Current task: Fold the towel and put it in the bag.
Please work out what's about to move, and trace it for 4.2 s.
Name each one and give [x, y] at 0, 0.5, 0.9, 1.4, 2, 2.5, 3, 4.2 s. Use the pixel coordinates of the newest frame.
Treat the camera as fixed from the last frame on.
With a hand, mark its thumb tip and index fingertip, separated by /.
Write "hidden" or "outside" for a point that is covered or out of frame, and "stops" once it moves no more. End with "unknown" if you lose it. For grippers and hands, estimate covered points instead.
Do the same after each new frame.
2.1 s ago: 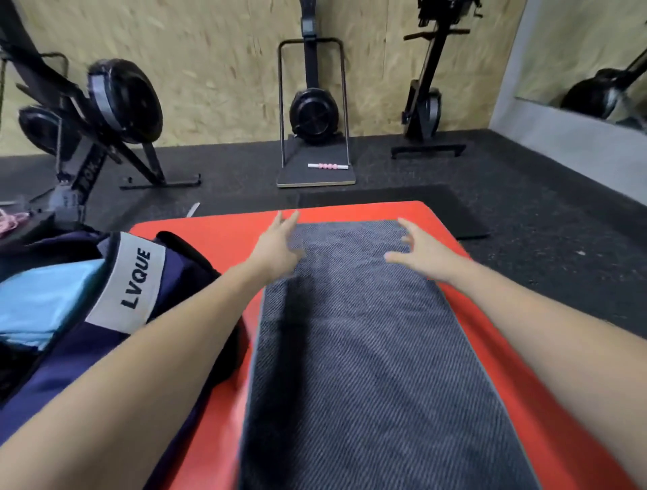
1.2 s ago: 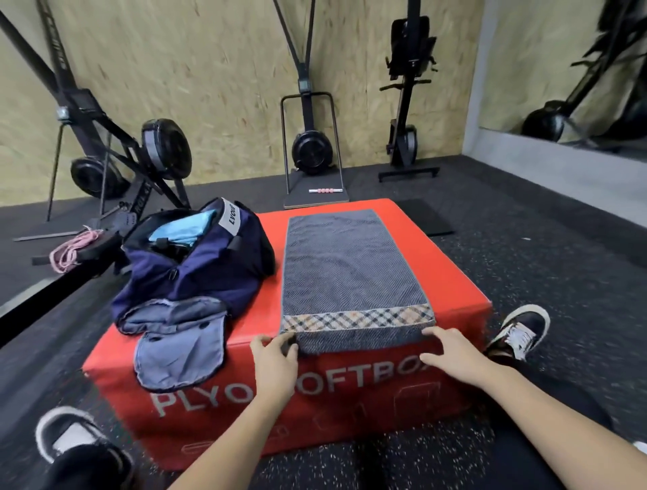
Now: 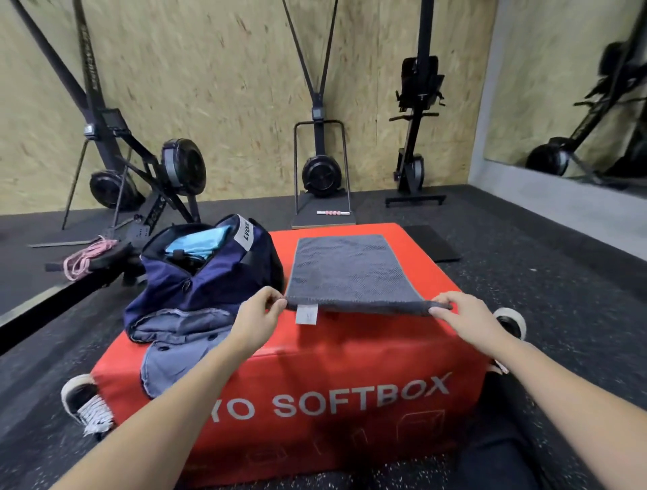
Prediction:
gray towel: [352, 275] [367, 333] [359, 328] [358, 354] [358, 350] [355, 349] [360, 347] [357, 274]
left hand: [282, 303]/[281, 309] [286, 280]/[287, 284] [283, 241]/[284, 244] [296, 282]/[291, 281] [304, 282]/[300, 277] [311, 280]/[306, 275] [313, 279]/[307, 274] [289, 196]/[282, 189]
right hand: [433, 315]/[440, 318] [440, 287]/[448, 291] [410, 239]/[413, 242] [373, 280]/[379, 275] [371, 276]/[375, 271] [374, 266]/[378, 265] [383, 265]/[384, 264] [423, 184]/[429, 181]

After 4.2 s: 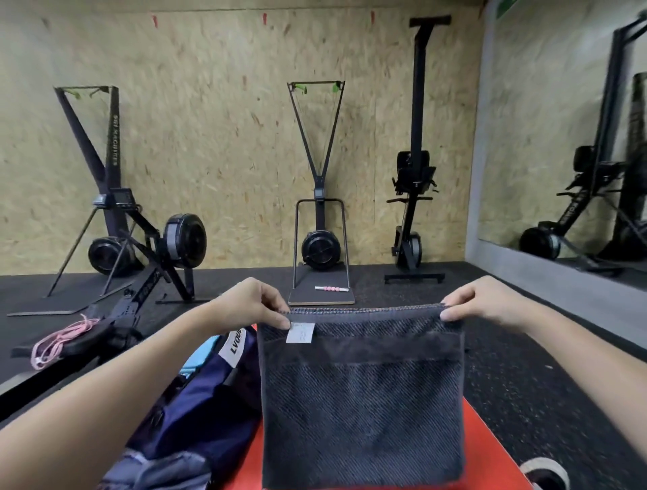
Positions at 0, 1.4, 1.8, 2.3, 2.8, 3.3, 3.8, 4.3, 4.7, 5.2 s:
gray towel: [362, 396] [355, 402] [354, 405] [358, 406] [370, 408] [366, 413] [367, 410] [372, 417] [384, 463] [380, 468]
left hand: [290, 329]/[283, 320] [286, 403]/[293, 401] [291, 435]/[296, 434] [321, 414]/[307, 416] [328, 402]/[326, 388] [350, 482]/[346, 461] [369, 489]/[351, 450] [345, 454]/[343, 446] [349, 425]/[337, 441] [356, 424]/[348, 415]
right hand: [440, 321]/[446, 317] [419, 396]/[415, 392] [425, 427]/[424, 430] [394, 385]/[388, 380] [403, 444]/[409, 433] [420, 482]/[397, 465] [402, 453]/[401, 446] [412, 435]/[416, 442] [410, 419]/[411, 428] [382, 422]/[390, 424]

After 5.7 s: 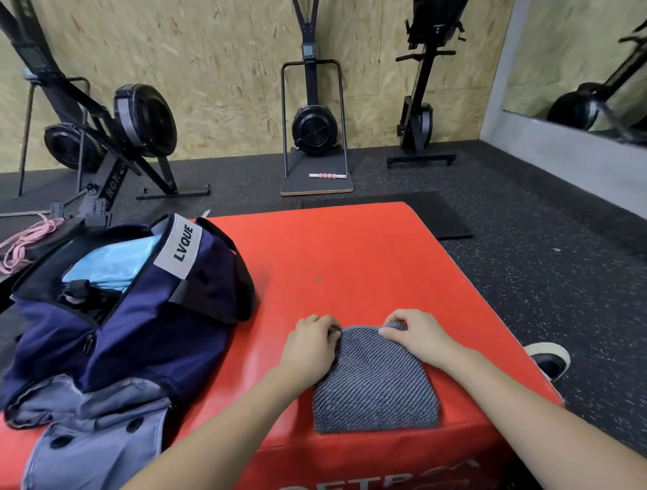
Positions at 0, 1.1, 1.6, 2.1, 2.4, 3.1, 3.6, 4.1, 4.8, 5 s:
gray towel: [374, 382] [343, 361] [245, 328] [106, 303] [39, 268] [107, 253] [122, 253] [140, 254] [335, 259] [335, 259]
navy duffel bag: [121, 328] [121, 328] [121, 328] [121, 328] [121, 328] [121, 328] [162, 334] [163, 324] [137, 306] [140, 298]
left hand: [335, 330]/[338, 328] [324, 347]/[333, 326] [173, 338]/[187, 304] [36, 282]/[40, 260] outside [88, 245]/[90, 233] [137, 263]/[143, 238] [143, 257]/[149, 249] [7, 195]/[27, 191] outside/[25, 174]
right hand: [380, 330]/[384, 330] [364, 352]/[361, 330] [246, 301]/[227, 281] [100, 253]/[106, 233] [76, 271]/[114, 214] [124, 239]/[139, 224] [122, 222]/[157, 237] [147, 223]/[178, 214] [130, 175]/[177, 207] [147, 152]/[197, 205]

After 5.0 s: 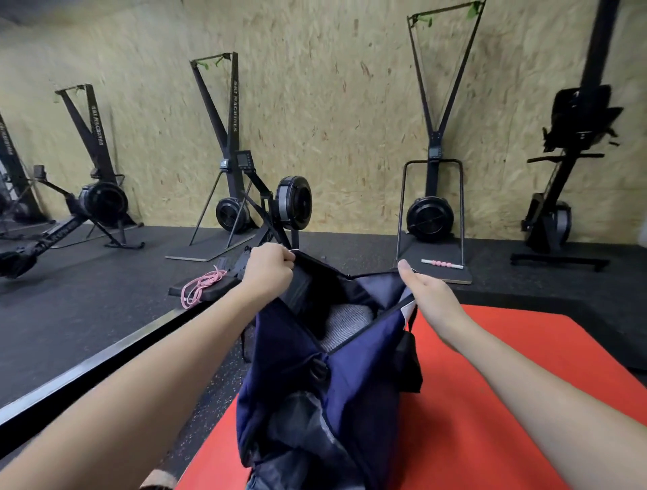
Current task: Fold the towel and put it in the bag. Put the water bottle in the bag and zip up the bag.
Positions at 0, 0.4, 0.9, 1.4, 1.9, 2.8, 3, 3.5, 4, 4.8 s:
navy duffel bag: [326, 369] [459, 357] [549, 444] [559, 476] [530, 450] [530, 450] [530, 450] [530, 450] [541, 441] [539, 423]
left hand: [281, 262]/[291, 259] [383, 237]/[399, 238] [523, 346]/[517, 345] outside/[602, 411] unknown
right hand: [396, 260]/[410, 302] [512, 193]/[490, 243] [598, 308]/[586, 323] outside unknown

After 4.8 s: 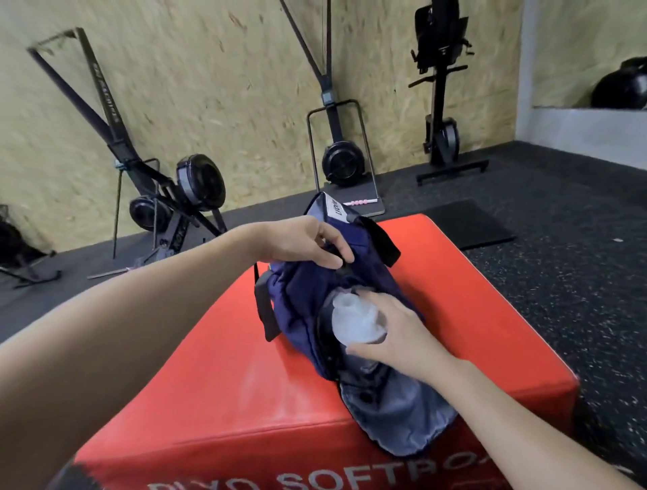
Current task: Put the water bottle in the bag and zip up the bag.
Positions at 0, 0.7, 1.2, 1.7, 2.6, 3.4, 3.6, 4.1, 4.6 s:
navy duffel bag: [334, 293] [331, 290] [329, 299] [333, 302] [345, 307] [346, 294] [348, 291] [350, 292] [344, 285]
white-lidded water bottle: [358, 328] [347, 320] [350, 335] [347, 344] hidden hidden hidden hidden hidden
left hand: [340, 267]/[350, 263] [331, 261]/[341, 263] [335, 275]/[349, 274] [328, 311]/[349, 290] [271, 234]/[275, 226] [281, 229]/[288, 217] [286, 225]/[294, 219] [281, 232]/[286, 229] [278, 229]/[283, 222]
right hand: [347, 350]/[354, 290] [332, 314]/[346, 291] [332, 319]/[343, 313] [357, 354]/[368, 336] [281, 219]/[281, 222] [284, 216]/[283, 216] [284, 212]/[281, 213] [284, 218]/[285, 219] [294, 224]/[292, 225]

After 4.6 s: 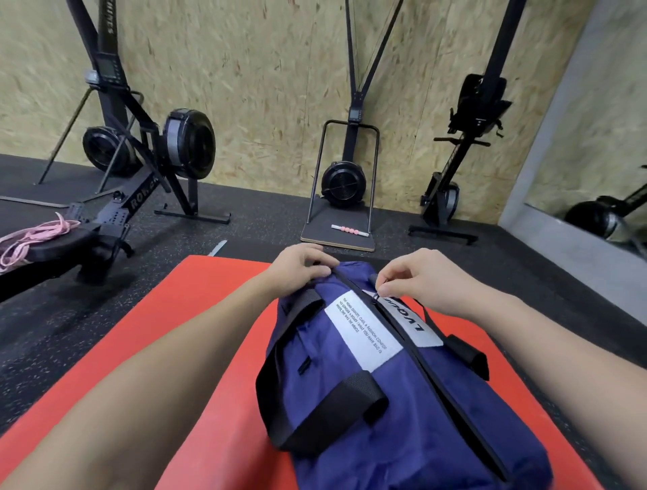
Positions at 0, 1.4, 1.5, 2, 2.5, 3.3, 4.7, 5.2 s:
navy duffel bag: [389, 379] [416, 429] [415, 441] [436, 479] outside [427, 467] [422, 455] [449, 479]
left hand: [326, 273]/[336, 265] [410, 339]/[423, 336] [410, 340]/[422, 336] [434, 400]/[452, 384] outside outside outside outside
right hand: [379, 291]/[380, 294] [449, 347]/[454, 358] [474, 373]/[478, 387] [522, 429]/[531, 421] outside outside outside outside

